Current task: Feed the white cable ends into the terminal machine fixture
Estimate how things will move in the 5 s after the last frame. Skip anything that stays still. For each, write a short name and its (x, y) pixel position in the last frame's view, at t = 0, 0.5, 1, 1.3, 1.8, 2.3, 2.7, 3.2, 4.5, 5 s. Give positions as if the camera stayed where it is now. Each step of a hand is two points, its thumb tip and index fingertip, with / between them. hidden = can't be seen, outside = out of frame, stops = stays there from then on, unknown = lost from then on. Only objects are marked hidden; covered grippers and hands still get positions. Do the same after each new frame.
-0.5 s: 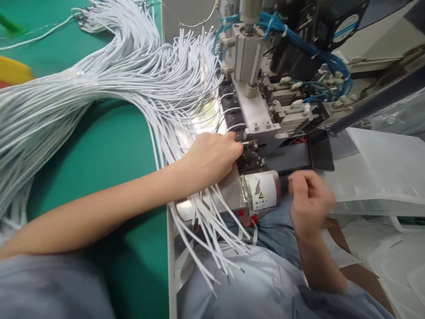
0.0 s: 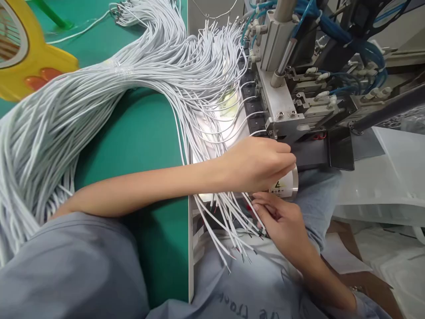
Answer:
white cable: (254, 209) (288, 184) (286, 145) (290, 141) (285, 141) (283, 142) (282, 144) (280, 145) (264, 135) (256, 109)
left hand: (288, 165)/(278, 173) (297, 173)/(282, 174) (279, 143)/(277, 151) (282, 143)/(286, 151) (283, 144)/(279, 153) (282, 145)/(278, 152) (275, 145)/(268, 152) (262, 149)/(266, 149) (248, 146)/(246, 149) (297, 179)/(284, 177)
right hand: (256, 205)/(250, 200) (276, 185)/(274, 187) (290, 145)/(287, 144) (292, 144)/(283, 147) (289, 142)/(280, 148) (286, 141)/(279, 147) (287, 142)/(286, 158) (289, 141)/(287, 153) (305, 157)/(301, 169) (275, 194)/(276, 193)

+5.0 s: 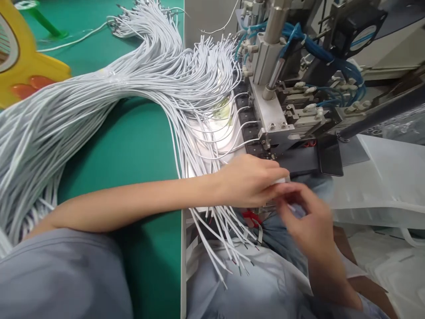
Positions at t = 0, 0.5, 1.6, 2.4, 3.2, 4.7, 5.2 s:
white cable: (279, 184) (298, 175) (288, 168) (276, 153) (274, 154) (252, 143) (252, 143)
left hand: (293, 190)/(280, 186) (285, 176)/(288, 181) (277, 169)/(275, 172) (261, 160)/(266, 157) (254, 161)/(262, 159) (287, 276)/(277, 279) (238, 264)/(237, 250)
right hand: (272, 204)/(273, 203) (302, 179)/(295, 175) (290, 169)/(291, 184) (280, 151)/(281, 161) (277, 149)/(279, 161) (211, 191)/(203, 177) (210, 165)/(203, 152)

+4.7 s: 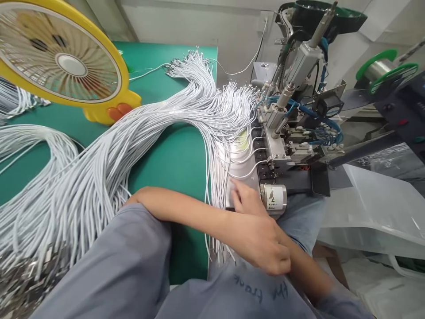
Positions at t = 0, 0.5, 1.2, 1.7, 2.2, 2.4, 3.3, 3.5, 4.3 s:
white cable: hidden hidden hidden (233, 177) (226, 187) (228, 193) (246, 209) (245, 204) (285, 173)
white cable: hidden hidden hidden hidden hidden hidden (244, 211) (243, 206) (242, 202)
left hand: (279, 245)/(273, 246) (249, 237)/(248, 231) (214, 219)/(219, 211) (228, 216)/(234, 198) (220, 216)/(225, 203) (221, 214)/(224, 203) (243, 207)/(244, 208) (245, 193)/(241, 193) (282, 171)/(287, 171)
right hand: (232, 191)/(226, 181) (233, 174)/(227, 165) (236, 170)/(227, 166) (242, 174)/(235, 177) (240, 187)/(228, 186) (243, 193)/(233, 191) (263, 220)/(252, 220) (276, 215)/(264, 215) (290, 173)/(286, 171)

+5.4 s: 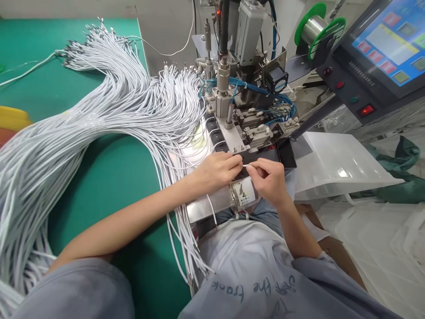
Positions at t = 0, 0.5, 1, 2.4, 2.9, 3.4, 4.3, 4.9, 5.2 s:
white cable: (245, 166) (243, 164) (243, 165) (231, 160) (220, 143) stops
white cable: (213, 213) (213, 213) (213, 213) (213, 210) (216, 202) (217, 201) (215, 208) (213, 211) (215, 204)
left hand: (239, 165)/(236, 170) (233, 170)/(234, 172) (230, 172)/(238, 170) (228, 172)/(227, 175) (186, 85)/(185, 79) unknown
right hand: (248, 167)/(248, 177) (250, 164)/(246, 168) (245, 162)/(246, 169) (221, 216)/(213, 210) (225, 212)/(217, 199) (224, 212)/(217, 199) (223, 213)/(213, 212) (225, 219)/(220, 226) (229, 214)/(217, 214)

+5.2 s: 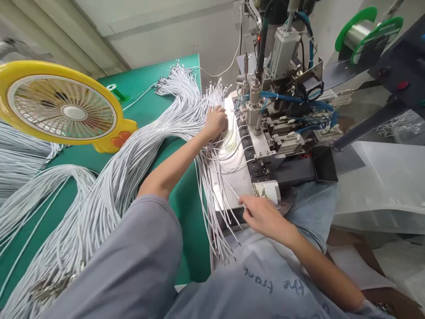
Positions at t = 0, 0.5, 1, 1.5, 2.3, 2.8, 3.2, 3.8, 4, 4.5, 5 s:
white cable: (238, 197) (266, 170) (262, 171) (263, 172) (264, 170) (265, 169) (267, 169) (266, 169) (266, 168) (253, 160) (247, 146)
left hand: (222, 118)/(227, 119) (260, 174)/(267, 173) (261, 171)/(261, 176) (260, 172)/(254, 178) (260, 173)/(263, 174) (254, 172)/(259, 174) (258, 172)/(264, 171) (259, 173)/(262, 172) (256, 174)/(257, 175) (241, 167)/(245, 168) (271, 196)/(273, 195)
right hand: (249, 209)/(239, 207) (267, 171)/(268, 168) (265, 170)/(263, 169) (264, 174)/(262, 177) (267, 168)/(264, 172) (270, 167)/(270, 170) (269, 167)/(269, 170) (269, 166)/(269, 169) (267, 166)/(271, 173) (257, 197)/(255, 198) (246, 215)/(246, 223)

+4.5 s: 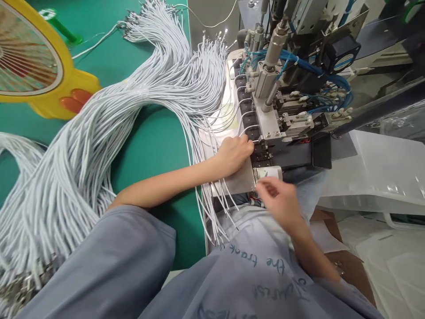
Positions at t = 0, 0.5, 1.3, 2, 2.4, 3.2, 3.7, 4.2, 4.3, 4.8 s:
white cable: (254, 142) (250, 125) stops
white cable: hidden (240, 202) (278, 161) (272, 160) (271, 151) (268, 152) (268, 153) (263, 154) (262, 154) (258, 145)
left hand: (241, 149)/(244, 151) (277, 183)/(276, 181) (272, 163)/(279, 167) (260, 161)/(265, 162) (262, 159)/(261, 160) (256, 157)/(265, 153) (257, 156)/(264, 153) (249, 158)/(249, 161) (244, 158)/(243, 163) (249, 153)/(246, 158)
right hand: (258, 183)/(256, 183) (244, 201)/(243, 209) (281, 163)/(275, 162) (276, 159)/(274, 169) (278, 154)/(273, 156) (272, 151)/(270, 153) (272, 151)/(271, 155) (271, 151)/(271, 156) (274, 151)/(273, 155) (225, 193)/(225, 191)

